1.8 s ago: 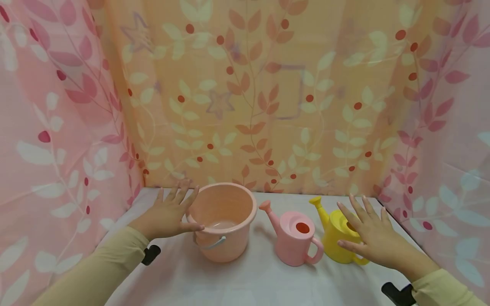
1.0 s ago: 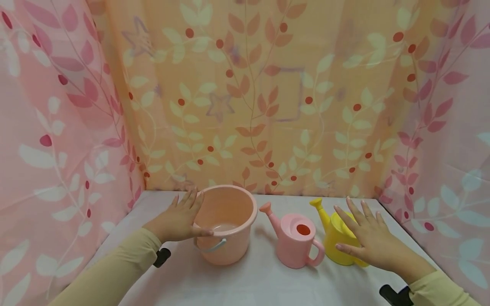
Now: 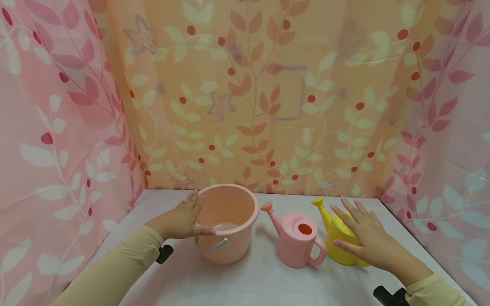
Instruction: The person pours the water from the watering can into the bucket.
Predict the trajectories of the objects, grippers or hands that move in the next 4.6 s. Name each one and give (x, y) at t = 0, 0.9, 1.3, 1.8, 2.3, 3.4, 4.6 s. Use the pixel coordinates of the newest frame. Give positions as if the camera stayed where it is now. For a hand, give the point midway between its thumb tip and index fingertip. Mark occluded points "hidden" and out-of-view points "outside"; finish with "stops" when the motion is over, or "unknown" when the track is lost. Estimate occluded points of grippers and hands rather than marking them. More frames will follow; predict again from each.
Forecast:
pink watering can: (297, 241) (297, 241) (297, 241) (297, 241) (297, 242) (298, 243) (309, 222)
right hand: (333, 226) (324, 229) (319, 235) (317, 240) (316, 250) (314, 247) (331, 223)

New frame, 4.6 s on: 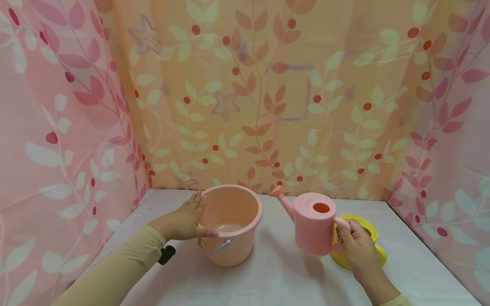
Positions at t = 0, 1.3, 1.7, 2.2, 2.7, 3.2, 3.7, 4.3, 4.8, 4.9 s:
pink watering can: (315, 225) (303, 201) (294, 200) (291, 198) (292, 197) (295, 195) (292, 195) (290, 198) stops
right hand: (337, 227) (326, 193) (316, 191) (309, 186) (309, 185) (309, 184) (307, 184) (302, 185) stops

